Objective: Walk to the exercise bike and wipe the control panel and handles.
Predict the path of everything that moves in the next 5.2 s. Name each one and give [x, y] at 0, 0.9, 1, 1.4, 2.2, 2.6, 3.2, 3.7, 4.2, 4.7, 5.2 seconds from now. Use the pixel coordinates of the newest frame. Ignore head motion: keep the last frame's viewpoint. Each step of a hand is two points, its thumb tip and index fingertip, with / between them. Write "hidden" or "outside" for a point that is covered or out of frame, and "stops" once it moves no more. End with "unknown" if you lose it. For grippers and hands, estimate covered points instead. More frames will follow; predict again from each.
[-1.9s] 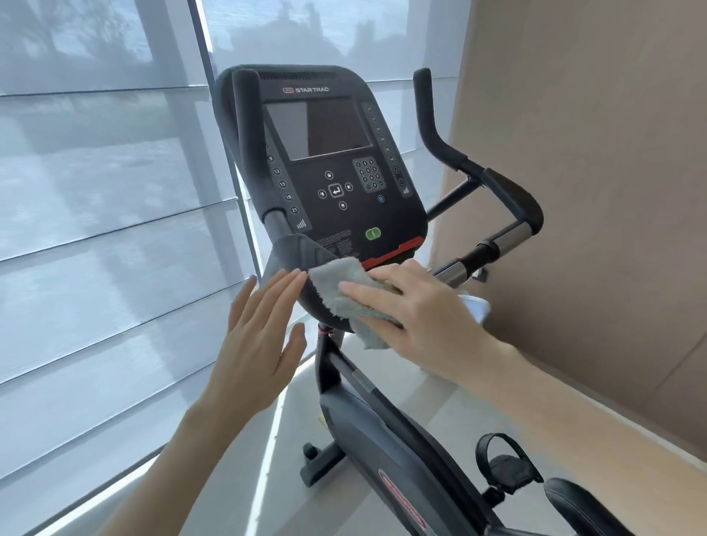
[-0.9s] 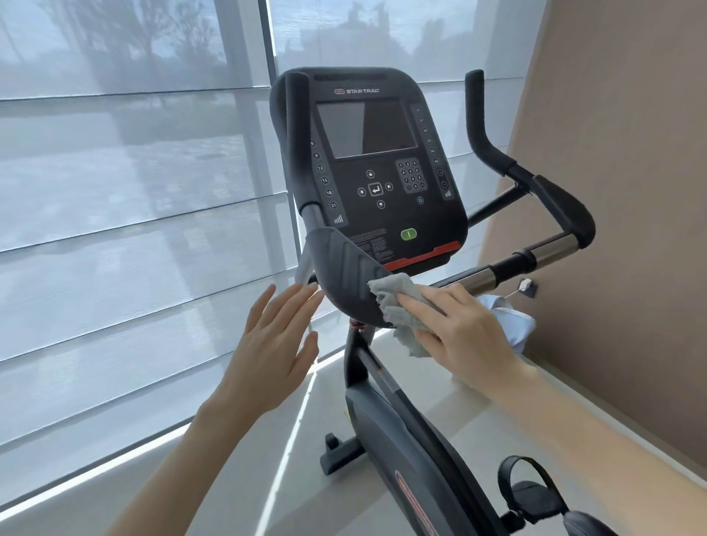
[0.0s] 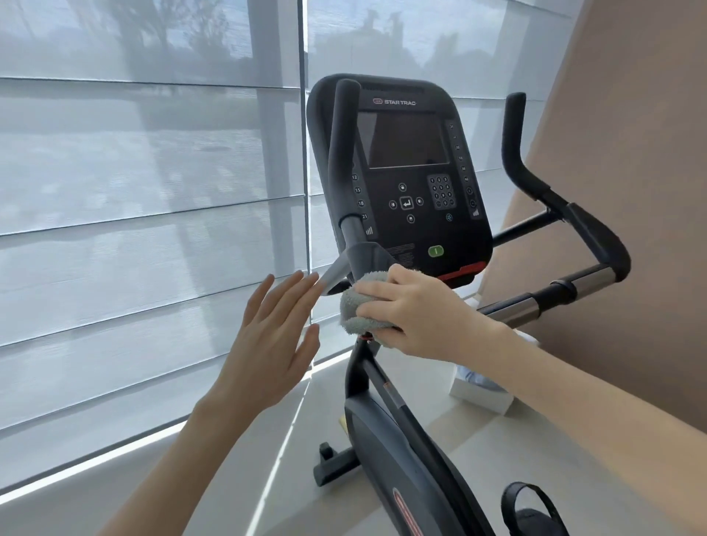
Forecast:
gray cleaning cloth: [361, 306] [434, 283] [413, 289] [450, 329] [526, 302] [468, 311] [480, 288] [516, 312] [465, 319] [523, 304] [464, 333]
left hand: [314, 321]/[320, 282] [372, 336]/[382, 309] [371, 337]/[381, 309] [395, 331]/[405, 303] [445, 342]/[437, 319] [444, 344]/[431, 317] [434, 330]/[429, 302] [435, 326]/[429, 302] [451, 352]/[445, 318] [442, 366]/[442, 329] [435, 369]/[440, 332]
right hand: [373, 324]/[365, 314] [429, 267]/[421, 264] [405, 272]/[404, 270] [458, 348]/[450, 315] [539, 310]/[531, 295] [484, 329]/[470, 309] [482, 284]/[476, 284] [505, 284]/[511, 300] [469, 334]/[466, 310] [526, 311]/[533, 289] [467, 347]/[469, 320]

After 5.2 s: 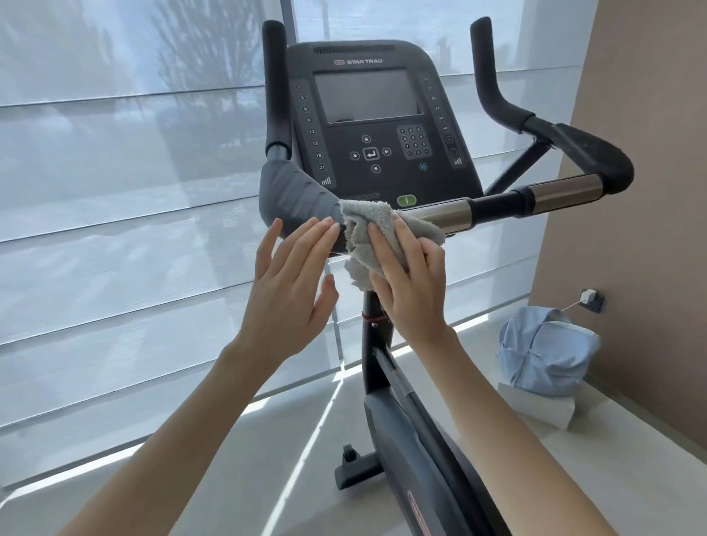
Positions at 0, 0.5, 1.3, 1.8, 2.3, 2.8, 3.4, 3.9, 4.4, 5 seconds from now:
gray cleaning cloth: [370, 234] [454, 213] [524, 170] [478, 202] [465, 204] [467, 202] [498, 203] [497, 206] [459, 197] [452, 198]
left hand: [325, 266]/[330, 226] [320, 261]/[330, 230] [406, 225]/[405, 203] [428, 235]/[427, 227] [421, 234]/[420, 223] [421, 239]/[421, 213] [422, 236]/[423, 213] [420, 237]/[423, 216] stops
right hand: [372, 249]/[378, 222] [459, 227]/[465, 198] [529, 165]/[532, 151] [500, 207]/[487, 193] [478, 201]/[467, 191] [483, 208]/[480, 196] [501, 217]/[509, 192] [500, 216]/[506, 195] [473, 197]/[468, 196] [466, 195]/[458, 191]

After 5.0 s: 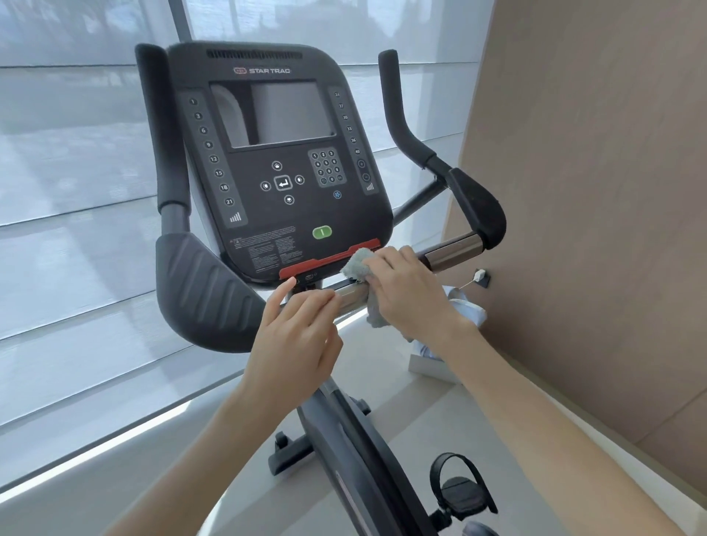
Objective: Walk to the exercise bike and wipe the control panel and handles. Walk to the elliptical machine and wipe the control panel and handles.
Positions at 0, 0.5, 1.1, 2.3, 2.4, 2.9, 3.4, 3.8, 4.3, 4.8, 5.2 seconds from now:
gray cleaning cloth: [361, 271] [381, 260] [409, 265] hidden hidden hidden hidden outside outside [682, 232] [540, 178]
left hand: [328, 324]/[334, 301] [327, 324]/[334, 303] [327, 328]/[333, 304] outside unknown
right hand: [373, 272]/[367, 261] [398, 270]/[393, 260] [420, 284]/[418, 261] unknown

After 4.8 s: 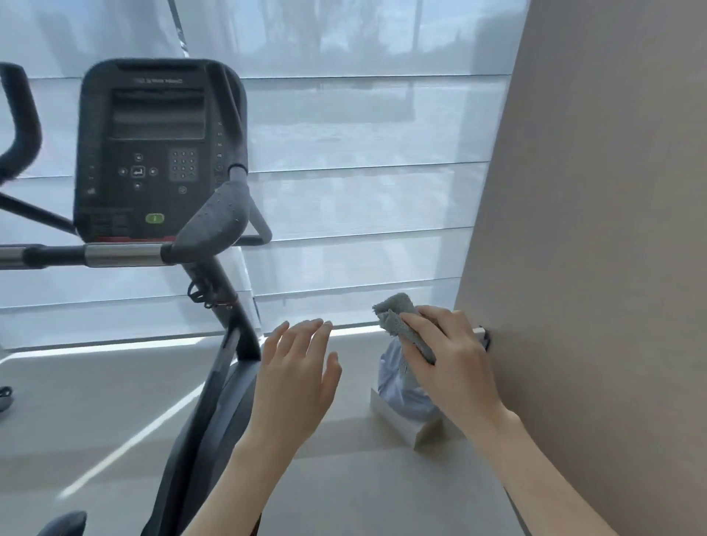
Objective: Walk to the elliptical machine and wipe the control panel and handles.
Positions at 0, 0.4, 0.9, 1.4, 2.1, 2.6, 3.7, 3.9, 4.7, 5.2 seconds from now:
gray cleaning cloth: [401, 322] [354, 212] [305, 151] [261, 95] [229, 78] [227, 80] [241, 145] [242, 129] [228, 101] [217, 91]
left hand: [329, 354]/[325, 331] [320, 230]/[315, 222] [292, 176]/[282, 164] [259, 130]/[241, 119] [244, 117]/[225, 103] [245, 121]/[226, 107] [250, 168]/[237, 161] [246, 182]/[234, 177] [250, 181]/[238, 176] [249, 174]/[238, 174]
right hand: [409, 333]/[409, 318] [359, 219]/[357, 208] [310, 151]/[303, 146] [262, 95]/[258, 85] [227, 70]/[215, 58] [232, 84]/[219, 65] [250, 150]/[236, 144] [248, 131]/[237, 120] [229, 98]/[221, 90] [221, 87]/[214, 80]

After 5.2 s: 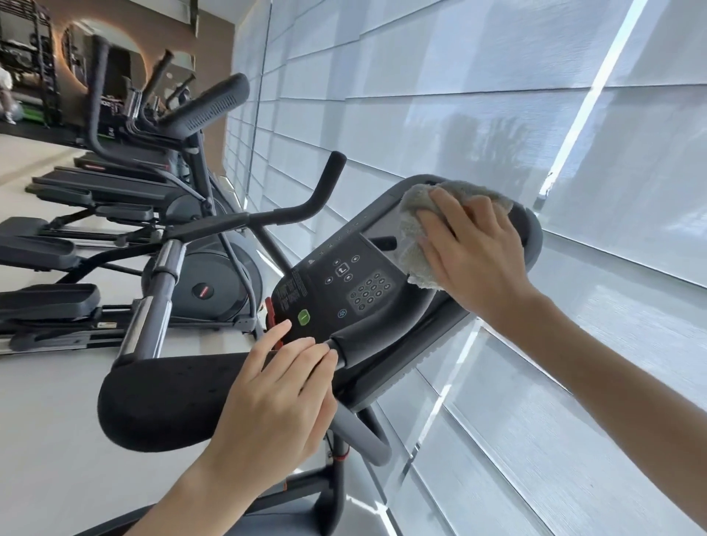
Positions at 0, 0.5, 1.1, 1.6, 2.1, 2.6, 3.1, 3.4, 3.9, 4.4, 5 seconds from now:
gray cleaning cloth: [420, 230] [390, 308] [375, 329] [471, 234] [466, 253] [443, 257] [458, 248] [462, 252] [432, 297] [433, 282] [406, 325]
left hand: [324, 370]/[327, 352] [325, 372]/[326, 355] [330, 325]/[332, 310] [458, 216]/[480, 179] [450, 209]/[473, 191] [455, 218]/[469, 194] [443, 220]/[474, 196] [445, 223]/[466, 191] [442, 224]/[460, 191] [435, 238]/[454, 197] [378, 245]/[414, 214]
right hand: [429, 227]/[429, 214] [388, 296]/[397, 299] [380, 332]/[376, 316] [487, 232]/[489, 203] [473, 265]/[473, 236] [454, 251]/[448, 222] [470, 230]/[470, 200] [471, 247]/[479, 216] [438, 282]/[445, 246] [444, 259]/[458, 225] [420, 305]/[447, 275]

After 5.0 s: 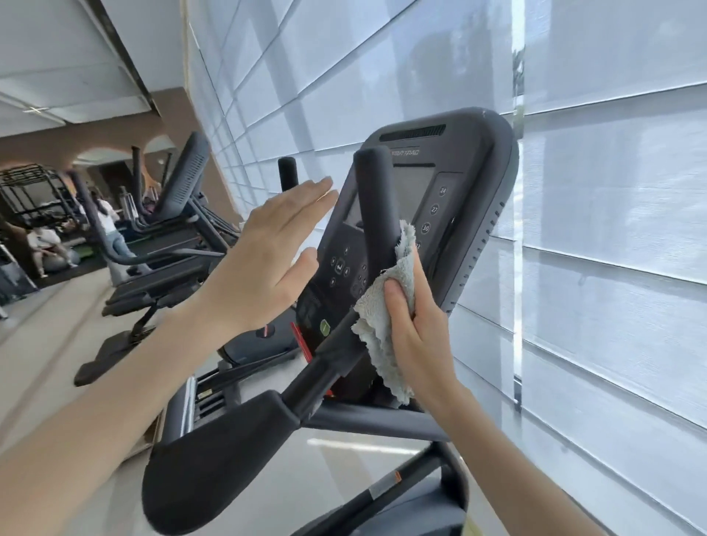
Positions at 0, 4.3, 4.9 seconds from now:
gray cleaning cloth: [383, 307] [332, 254] [293, 369]
right hand: [387, 281]/[404, 235] [319, 254]/[339, 241] [292, 345]/[292, 351]

